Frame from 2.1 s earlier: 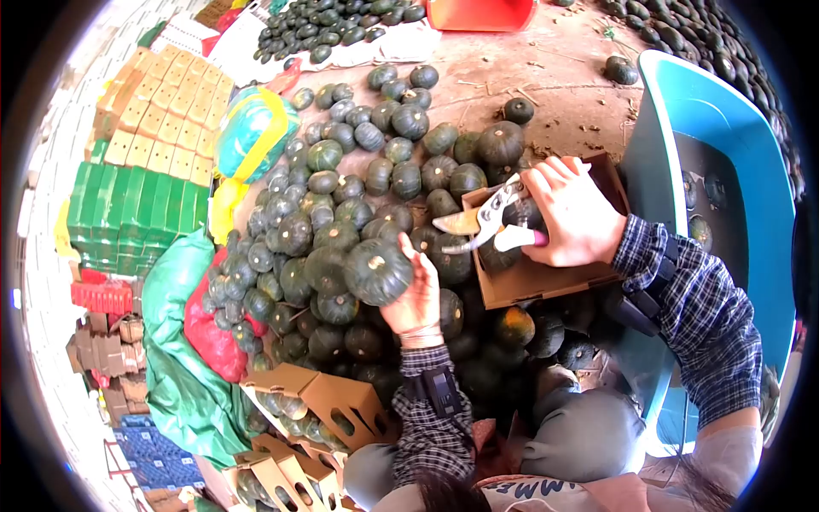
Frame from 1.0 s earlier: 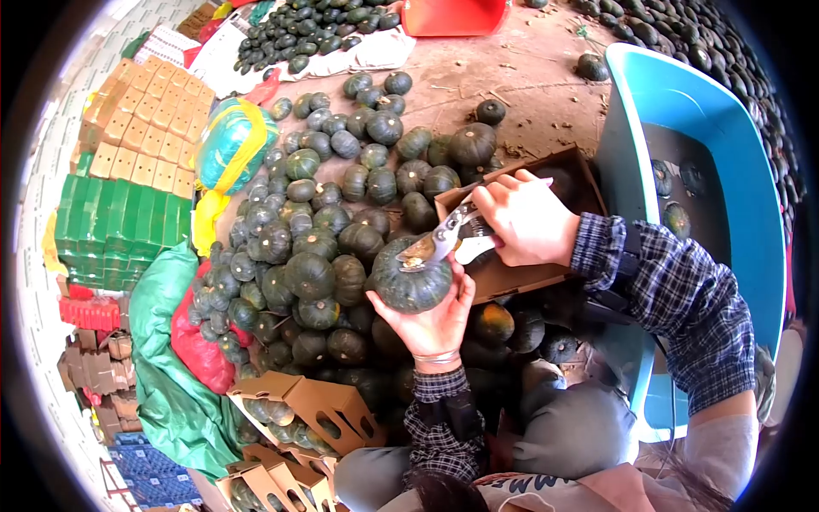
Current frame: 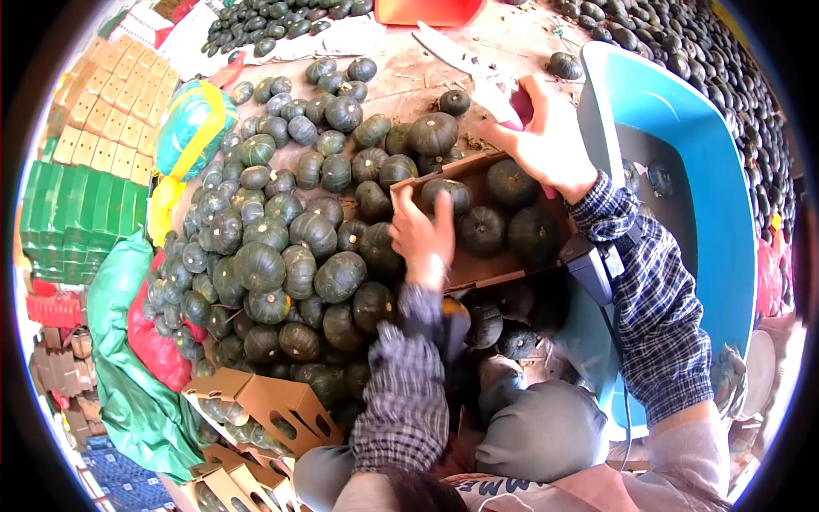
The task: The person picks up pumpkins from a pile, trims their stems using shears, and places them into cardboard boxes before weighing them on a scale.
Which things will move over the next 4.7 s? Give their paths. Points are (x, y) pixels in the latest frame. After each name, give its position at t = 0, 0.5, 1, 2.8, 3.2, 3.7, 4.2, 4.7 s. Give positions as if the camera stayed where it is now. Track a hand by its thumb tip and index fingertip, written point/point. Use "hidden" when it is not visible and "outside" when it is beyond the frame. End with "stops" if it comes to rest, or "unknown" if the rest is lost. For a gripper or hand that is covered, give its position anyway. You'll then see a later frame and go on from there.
dark green pumpkin: (534, 233) (534, 233) (527, 240) hidden (362, 433) (373, 446) (383, 457) (383, 457)
pruning shears with pink handles: (479, 74) (470, 90) (487, 96) (451, 332) (532, 479) hidden hidden hidden
open cardboard box of pumpkins: (484, 220) (481, 217) (478, 221) (353, 382) (382, 389) (386, 406) stops
left hand: (454, 197)/(420, 191) (460, 222)/(465, 221) (476, 260)/(471, 262) (314, 448)/(300, 439) (367, 452)/(371, 434) unknown
right hand: (487, 122)/(516, 101) (489, 129)/(513, 100) (492, 132)/(508, 93) (474, 390)/(468, 356) (504, 501)/(513, 507) unknown

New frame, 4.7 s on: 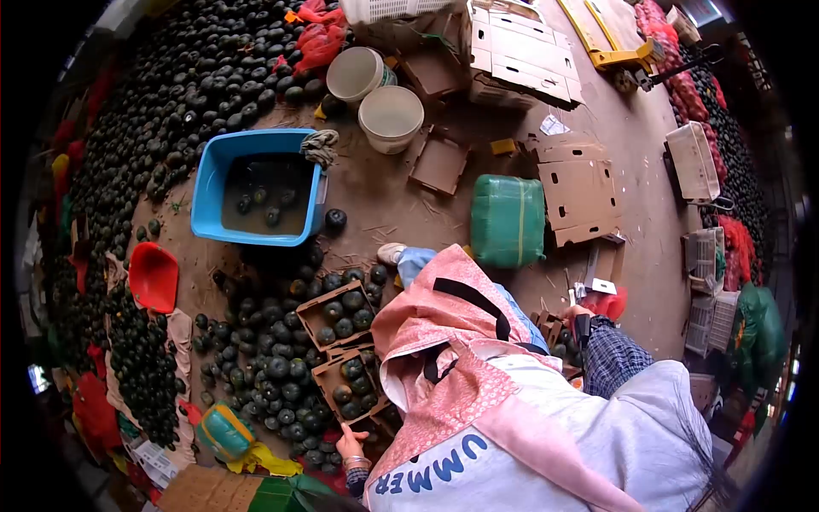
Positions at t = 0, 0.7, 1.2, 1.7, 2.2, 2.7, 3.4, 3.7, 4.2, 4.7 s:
pruning shears with pink handles: (572, 300) (520, 139) (407, 251) (434, 270) (431, 230) (428, 178) (413, 317) (427, 342) (426, 338) (444, 343)
open cardboard box of pumpkins: hidden (463, 351) (463, 351) (463, 351) (463, 351) (463, 351) (463, 351) (462, 349) (468, 339) (480, 336)
left hand: (338, 419)/(359, 431) (430, 373)/(431, 371) (458, 303)/(444, 313) (490, 299)/(477, 302) (518, 306)/(516, 313) (547, 276)/(547, 284) (522, 338)/(521, 341) (495, 356)/(488, 351) (500, 351)/(488, 347) (504, 336)/(504, 332)
right hand: (558, 315)/(560, 317) (527, 162)/(531, 155) (420, 249)/(403, 239) (445, 272)/(426, 274) (435, 235)/(431, 238) (416, 181)/(423, 187) (422, 314)/(415, 320) (437, 338)/(425, 343) (434, 331)/(426, 334) (453, 336)/(446, 343)

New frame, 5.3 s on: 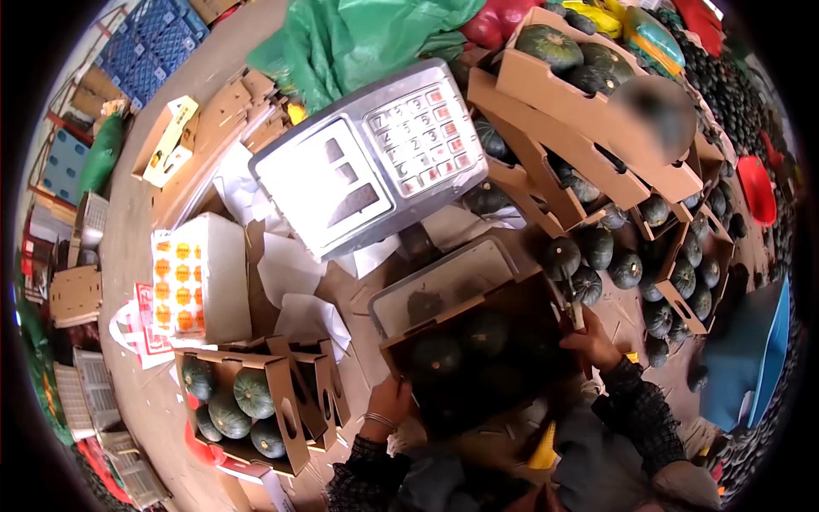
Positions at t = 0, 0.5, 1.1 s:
pruning shears with pink handles: (577, 315) (623, 295) (589, 316)
open cardboard box of pumpkins: (480, 358) (497, 344) (504, 345)
left hand: (412, 377)/(406, 377) (484, 166)/(478, 131) (499, 289)/(460, 285)
right hand: (562, 342)/(564, 314) (601, 331)/(603, 296) (582, 341)/(574, 306)

